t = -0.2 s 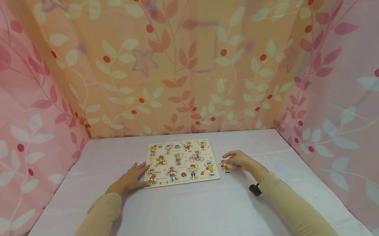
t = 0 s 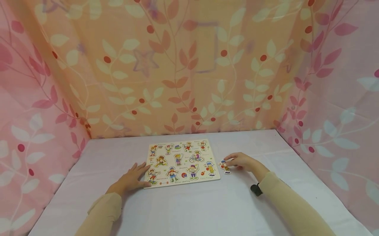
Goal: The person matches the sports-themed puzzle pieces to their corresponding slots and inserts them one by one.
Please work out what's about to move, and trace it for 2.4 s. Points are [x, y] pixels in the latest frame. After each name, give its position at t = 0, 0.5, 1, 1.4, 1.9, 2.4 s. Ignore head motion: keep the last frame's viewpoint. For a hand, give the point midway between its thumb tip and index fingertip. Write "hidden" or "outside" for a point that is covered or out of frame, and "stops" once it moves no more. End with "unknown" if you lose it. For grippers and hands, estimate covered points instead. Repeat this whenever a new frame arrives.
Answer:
table tennis player puzzle piece: [226, 167] [224, 167] [224, 167] [217, 167] [212, 168] [211, 168]
right hand: [224, 164] [225, 168] [224, 168] [217, 167] [213, 167] [211, 168]

